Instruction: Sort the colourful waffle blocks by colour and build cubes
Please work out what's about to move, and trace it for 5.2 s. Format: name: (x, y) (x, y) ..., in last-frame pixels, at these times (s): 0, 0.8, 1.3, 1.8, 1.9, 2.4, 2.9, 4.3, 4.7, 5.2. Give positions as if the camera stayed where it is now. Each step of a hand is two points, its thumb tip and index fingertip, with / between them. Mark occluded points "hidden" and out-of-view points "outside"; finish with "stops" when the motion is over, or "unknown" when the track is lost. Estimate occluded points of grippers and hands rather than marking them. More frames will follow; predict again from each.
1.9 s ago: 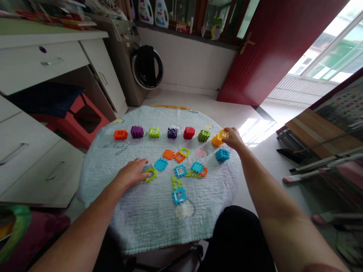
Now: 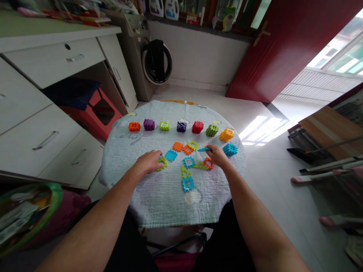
blue square waffle piece: (204, 150) (202, 151) (188, 160) (189, 160) (188, 160) (236, 141) (235, 146) (232, 146) hidden hidden
blue patterned square waffle piece: (189, 162) (189, 162) (189, 162) (188, 162) (188, 163) (235, 143) (234, 147) hidden hidden hidden
orange square waffle frame: (209, 163) (209, 163) (209, 163) (209, 163) (209, 163) (209, 163) (209, 163) (208, 161) (207, 157) (201, 155)
left hand: (163, 165)/(162, 157) (162, 165)/(163, 156) (163, 164)/(162, 156) (163, 164)/(162, 156) (163, 164)/(162, 156) (162, 163)/(162, 155) (162, 163)/(161, 155) (157, 161)/(162, 155) (155, 157)/(160, 152) (159, 166)/(162, 162)
right hand: (207, 152)/(204, 152) (200, 156)/(202, 148) (191, 168)/(186, 158) (190, 167)/(187, 157) (190, 168)/(187, 157) (232, 148)/(233, 138) (235, 152)/(232, 143) (209, 166)/(209, 160) (206, 162)/(207, 155) (204, 160)/(204, 161)

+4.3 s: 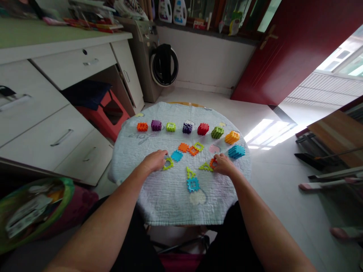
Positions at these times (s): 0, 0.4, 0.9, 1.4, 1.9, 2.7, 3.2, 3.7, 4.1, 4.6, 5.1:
lime square waffle frame: (168, 163) (168, 163) (169, 161) (169, 166) (170, 167) (172, 124) stops
orange square waffle frame: (214, 162) (212, 158) (206, 157) stops
blue square waffle piece with window: (193, 184) (193, 184) (193, 184) (193, 184) (193, 184) (193, 184) (193, 184) (193, 184) (193, 184) (193, 184) (183, 184)
left hand: (164, 160)/(168, 155) (162, 156)/(166, 152) (166, 165)/(168, 162) (165, 160)/(167, 153) (167, 172)/(169, 165) (170, 129)/(171, 122) (170, 130)/(172, 124) (173, 131)/(172, 124) (180, 139)/(182, 132) (194, 194)/(194, 178) (181, 189)/(184, 179)
right hand: (214, 167)/(214, 161) (211, 163)/(213, 157) (210, 161)/(209, 162) (207, 167)/(205, 166) (205, 173)/(204, 170) (205, 165)/(203, 162) (204, 167)/(202, 164) (203, 168)/(202, 164) (217, 162)/(213, 161) (210, 169)/(206, 164) (208, 168)/(208, 162)

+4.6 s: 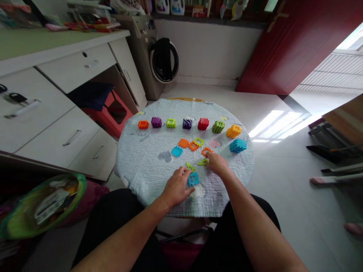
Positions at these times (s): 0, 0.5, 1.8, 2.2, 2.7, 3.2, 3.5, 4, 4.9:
lime square waffle frame: (199, 142) (199, 142) (168, 140) (171, 139) (172, 120) stops
lime triangle waffle piece: (203, 162) (203, 162) (203, 162) (203, 162) (203, 162) (203, 162) (203, 162) (202, 162) (188, 167)
blue square waffle piece with window: (193, 179) (183, 179) (180, 179) (180, 179) (180, 179) (180, 179) (180, 179) (180, 179) hidden
left hand: (193, 188)/(193, 173) (181, 184)/(184, 174) (169, 140)/(162, 135) (173, 143)/(168, 137) (170, 125)/(173, 118) (170, 125)/(174, 120) (170, 125)/(175, 118) (181, 173)/(184, 167) (187, 179)/(186, 161)
right hand: (210, 164)/(206, 159) (208, 163)/(207, 157) (205, 163)/(205, 159) (206, 164)/(205, 159) (208, 164)/(206, 159) (207, 165)/(206, 159) (208, 164)/(206, 159) (208, 166)/(203, 159) (191, 166)/(193, 165)

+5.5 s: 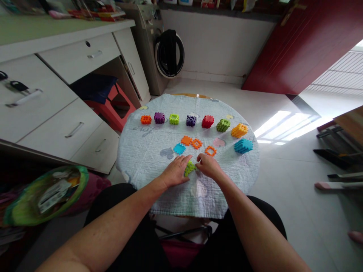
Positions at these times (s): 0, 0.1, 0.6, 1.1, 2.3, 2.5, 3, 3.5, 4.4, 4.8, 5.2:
lime triangle waffle piece: (188, 169) (188, 169) (187, 167) (188, 167) (190, 165) (190, 164) (190, 161) (176, 124) (174, 117) stops
lime triangle waffle piece: (191, 165) (191, 165) (189, 164) (189, 164) (192, 161) (192, 161) (191, 160) (176, 123) (174, 116) stops
left hand: (189, 179)/(193, 158) (188, 179)/(192, 158) (188, 173)/(191, 157) (191, 170)/(192, 158) (192, 169)/(195, 157) (193, 168)/(194, 158) (189, 164)/(189, 162) (174, 130)/(172, 127) (173, 120)/(170, 119) (171, 144)/(172, 140) (172, 161)/(174, 158)
right hand: (198, 165)/(197, 162) (198, 166)/(196, 163) (196, 168)/(190, 164) (195, 169)/(191, 165) (189, 159)/(192, 162) (191, 158)/(193, 160) (192, 156)/(194, 158) (193, 154)/(195, 153) (192, 160)/(191, 157) (194, 169)/(191, 167) (214, 155)/(211, 154)

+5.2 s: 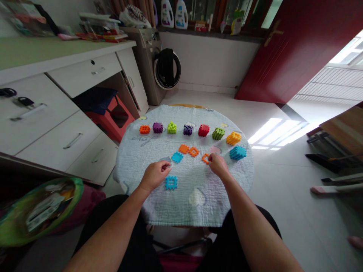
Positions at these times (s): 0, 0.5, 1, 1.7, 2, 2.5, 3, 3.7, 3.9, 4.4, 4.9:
orange square waffle frame: (206, 159) (207, 159) (201, 157) (194, 151) (190, 146) (183, 147) (181, 161) (173, 162) (172, 163) (174, 163) (175, 164)
orange square waffle frame: (193, 152) (193, 152) (193, 152) (193, 153) (189, 148) (183, 149) (182, 162) (173, 163) (172, 164) (174, 165) (175, 166)
solid orange square waffle piece: (184, 149) (184, 149) (184, 149) (184, 149) (184, 149) (183, 150) (182, 164) (173, 165) (172, 166) (174, 166) (175, 167)
left hand: (170, 169)/(172, 166) (168, 160)/(170, 158) (169, 161)/(172, 159) (170, 159)/(172, 157) (170, 159)/(172, 157) (171, 160)/(173, 158) (182, 169)/(182, 154) (172, 166)/(175, 156) (173, 168)/(172, 161) (174, 172)/(175, 161) (176, 171)/(177, 162)
right hand: (211, 162)/(208, 161) (205, 162)/(208, 158) (198, 160)/(201, 156) (192, 155)/(195, 150) (186, 151)/(190, 145) (181, 152)/(187, 147) (182, 167)/(181, 159) (175, 168)/(171, 158) (184, 167)/(180, 153) (199, 174)/(195, 163) (197, 176)/(194, 166)

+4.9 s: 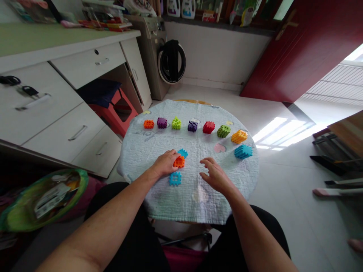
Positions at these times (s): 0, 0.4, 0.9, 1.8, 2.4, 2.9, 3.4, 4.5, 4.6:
orange square waffle frame: (179, 161) (180, 162) (180, 162) (180, 161) (153, 134) (159, 133) (148, 119) stops
orange square waffle frame: (179, 162) (180, 163) (180, 163) (180, 162) (153, 135) (159, 135) (148, 121) hidden hidden
solid orange square waffle piece: (179, 164) (180, 164) (180, 164) (180, 164) (154, 137) (159, 136) (149, 122) hidden hidden
left hand: (180, 168)/(181, 159) (180, 169)/(183, 159) (182, 168)/(182, 160) (179, 167)/(180, 160) (155, 141)/(153, 134) (157, 140)/(159, 132) (147, 126)/(149, 120) (149, 128)/(150, 113) (154, 132)/(154, 117)

